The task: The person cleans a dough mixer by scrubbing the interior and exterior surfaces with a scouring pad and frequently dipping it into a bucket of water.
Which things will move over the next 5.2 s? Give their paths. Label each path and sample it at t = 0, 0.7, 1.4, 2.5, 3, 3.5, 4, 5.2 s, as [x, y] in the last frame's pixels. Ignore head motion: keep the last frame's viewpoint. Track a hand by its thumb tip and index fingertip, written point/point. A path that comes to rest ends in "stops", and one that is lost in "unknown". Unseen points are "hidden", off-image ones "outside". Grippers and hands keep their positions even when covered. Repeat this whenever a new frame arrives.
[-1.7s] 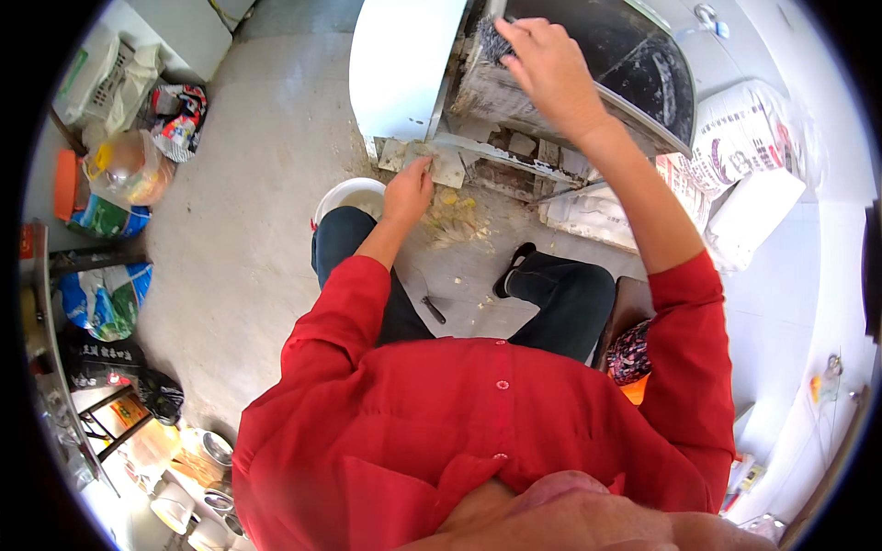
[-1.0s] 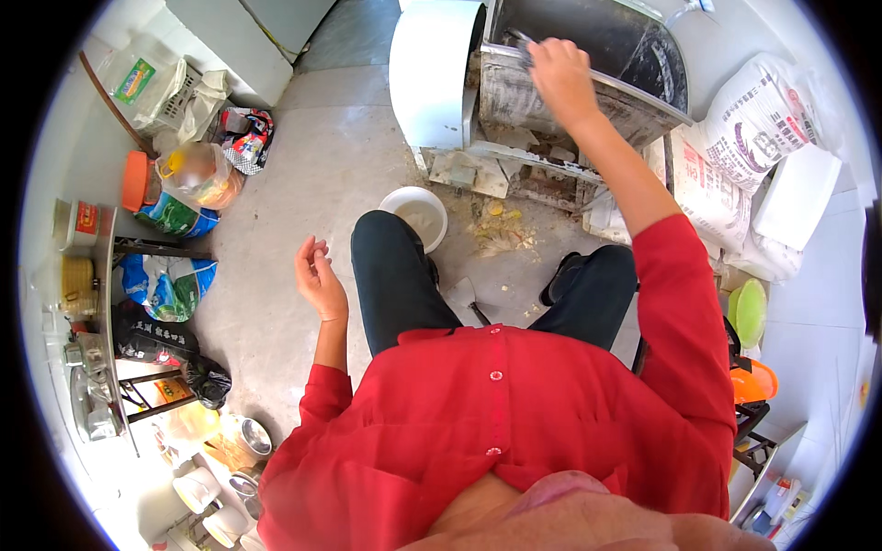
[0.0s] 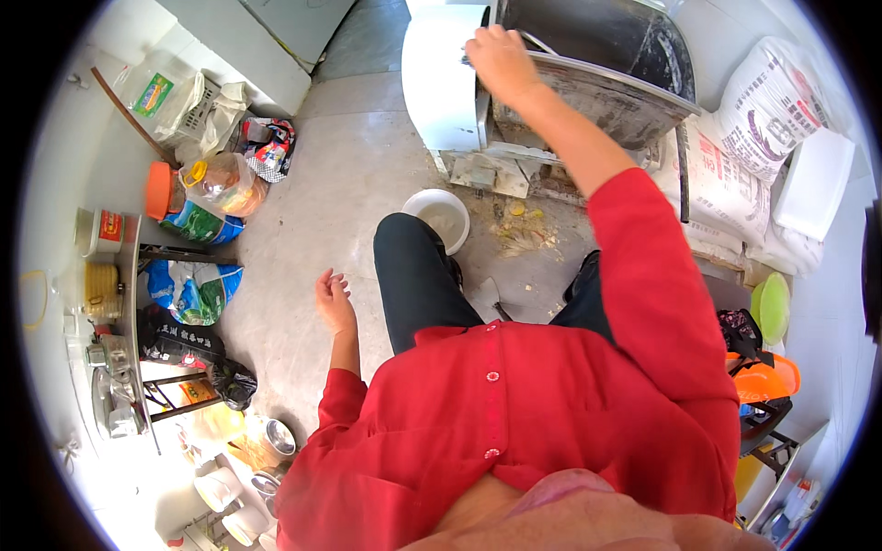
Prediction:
steel wool scouring pad: [473, 56] [503, 53] [501, 54] [647, 87] hidden hidden hidden [439, 197]
left hand: [334, 281]/[331, 270] [330, 316]/[328, 309] [328, 342]/[328, 336] [330, 303]/[330, 295] [323, 313]/[321, 304] [322, 327]/[319, 318] [318, 320]/[316, 310] [366, 166]/[368, 163]
right hand: [480, 56]/[473, 49] [508, 64]/[507, 49] [503, 62]/[502, 46] [657, 104]/[655, 76] [666, 101]/[667, 78] [663, 96]/[665, 78] [663, 103]/[669, 81] [434, 199]/[437, 189]

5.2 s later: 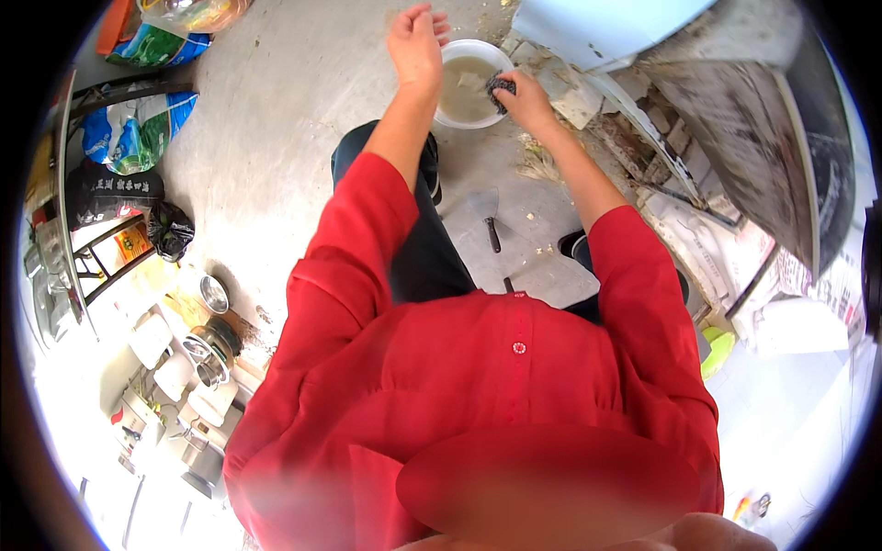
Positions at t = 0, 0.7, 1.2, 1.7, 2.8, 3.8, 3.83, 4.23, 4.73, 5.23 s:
steel wool scouring pad: [500, 91] [491, 99] [467, 113] [493, 132] [760, 228] [750, 239] [758, 241] [773, 182] [787, 257] [782, 243]
left hand: [426, 15]/[427, 9] [434, 3]/outside [463, 3]/[466, 2] [489, 26]/[490, 17] [811, 121]/[823, 103] [615, 28]/outside [657, 35]/[673, 6] [791, 96]/[798, 77] [783, 79]/[780, 65] [786, 78]/[775, 62]
right hand: [494, 92]/[502, 79] [473, 109]/[471, 105] [468, 116]/[463, 115] [503, 142]/[492, 131] [771, 243]/[776, 227] [768, 243]/[765, 230] [775, 245]/[773, 234] [776, 193]/[780, 208] [787, 234]/[792, 245] [786, 240]/[790, 251]

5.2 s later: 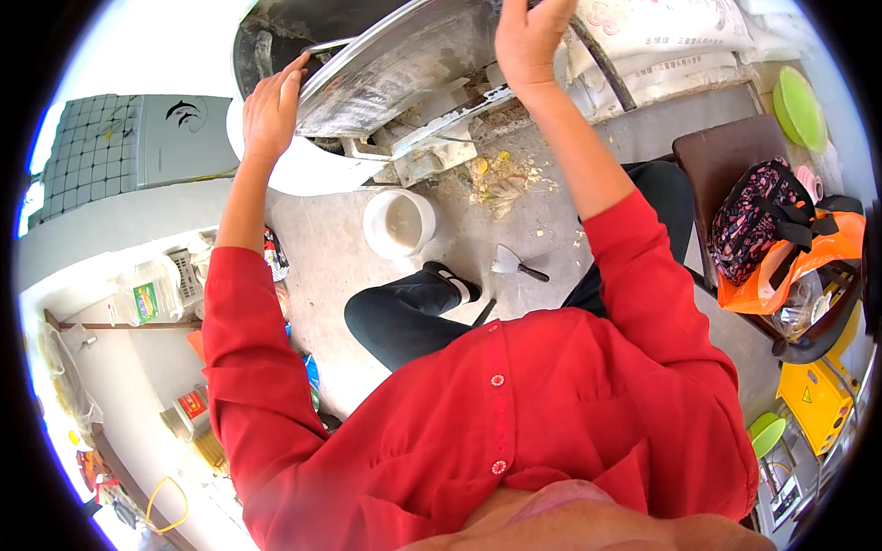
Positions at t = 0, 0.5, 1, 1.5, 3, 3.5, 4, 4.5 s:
steel wool scouring pad: [521, 4] [510, 0] [531, 25] [529, 21] [431, 47] [375, 94] [334, 106] [329, 107]
left hand: [291, 74]/[304, 55] [288, 76]/[304, 58] [288, 70]/[307, 54] [280, 76]/[302, 61] [293, 75]/[305, 53] [298, 63]/[302, 47] [304, 52]/[310, 35] [304, 56]/[300, 34]
right hand: outside [509, 2]/outside [526, 24]/[542, 18] [529, 24]/[543, 10] [436, 56]/[438, 40] [387, 99]/[374, 91] [341, 101]/[322, 90] [339, 116]/[314, 111]

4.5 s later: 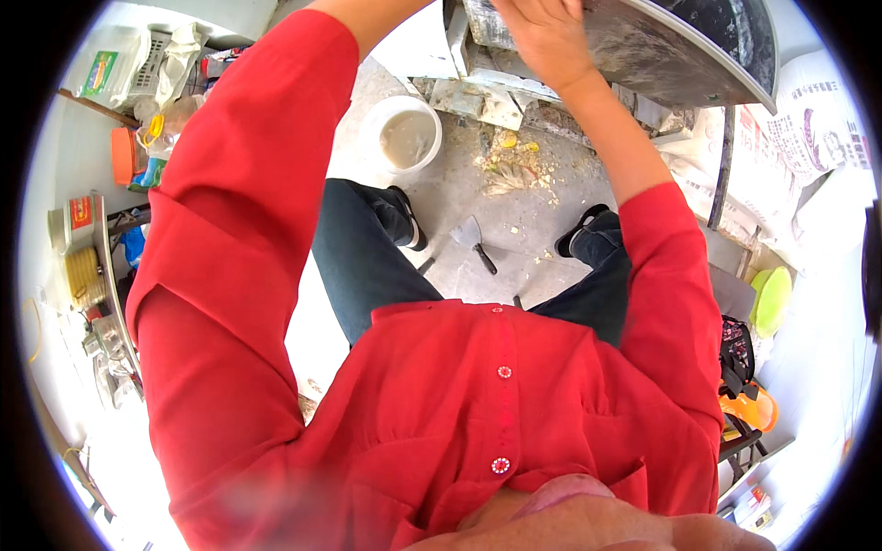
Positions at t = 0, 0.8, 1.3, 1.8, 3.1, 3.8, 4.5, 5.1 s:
steel wool scouring pad: outside outside [527, 2] outside [448, 167] [438, 93] outside outside
left hand: outside [387, 106]/[379, 92] [402, 107]/[398, 95] [414, 109]/[414, 95] [452, 156]/[465, 155] [442, 93]/[441, 87] outside outside
right hand: [513, 15]/outside [534, 12]/outside [543, 10]/outside [532, 13]/[501, 6] [467, 186]/[478, 152] [543, 167]/[538, 165] [560, 164]/[558, 158] [556, 168]/[553, 163]

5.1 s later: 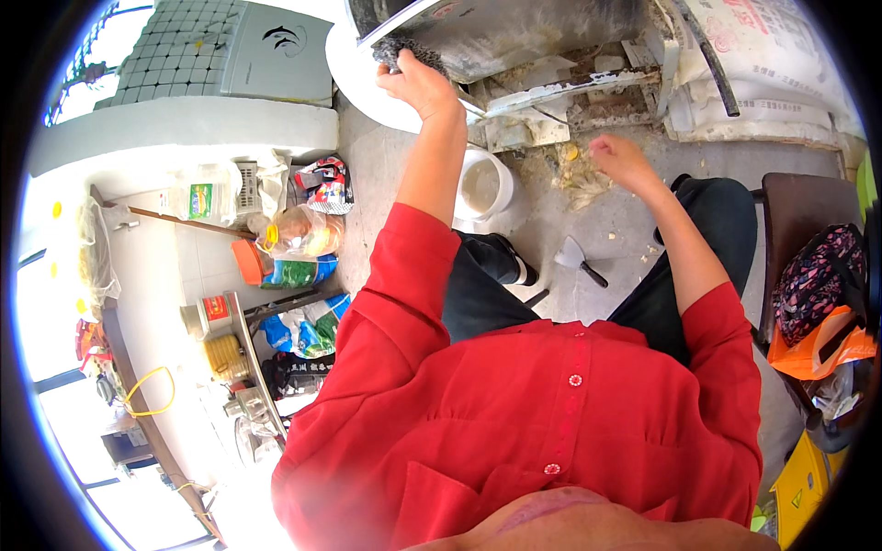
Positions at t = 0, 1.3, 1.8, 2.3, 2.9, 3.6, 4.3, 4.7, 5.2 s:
steel wool scouring pad: [409, 58] [402, 49] [422, 34] [489, 0] [516, 3] [445, 74] [403, 51] [408, 49] [460, 49]
left hand: [400, 55]/[384, 61] [399, 41]/[389, 39] [417, 30]/[411, 29] [486, 1]/outside [510, 8]/[494, 6] [437, 70]/[427, 70] [397, 54]/[389, 53] [403, 48]/[398, 48] [459, 54]/[452, 57]

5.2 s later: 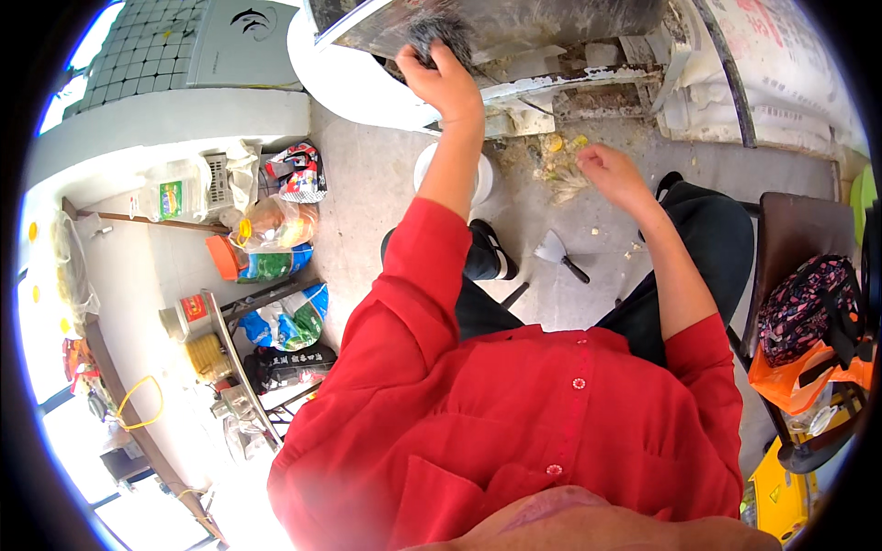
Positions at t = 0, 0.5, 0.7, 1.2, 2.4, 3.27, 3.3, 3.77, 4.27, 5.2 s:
steel wool scouring pad: [438, 40] [445, 70] [471, 57] [457, 46] [487, 176] [461, 171] [460, 168] [480, 185] [454, 174] [436, 156]
left hand: [437, 46]/[429, 48] [439, 62]/[427, 63] [460, 56]/[457, 60] [455, 45]/[445, 45] [476, 166]/[482, 167] [401, 143]/[385, 132] [400, 144]/[384, 133] [402, 147]/[391, 134] [410, 138]/[404, 129] [409, 162]/[432, 147]
right hand: [582, 162]/[582, 161] [583, 162]/[583, 159] [588, 161]/[587, 161] [587, 164]/[587, 160] [543, 176]/[547, 173] [463, 174]/[456, 160] [464, 176]/[457, 162] [482, 185]/[478, 178] [447, 173]/[453, 166] [433, 152]/[444, 135]

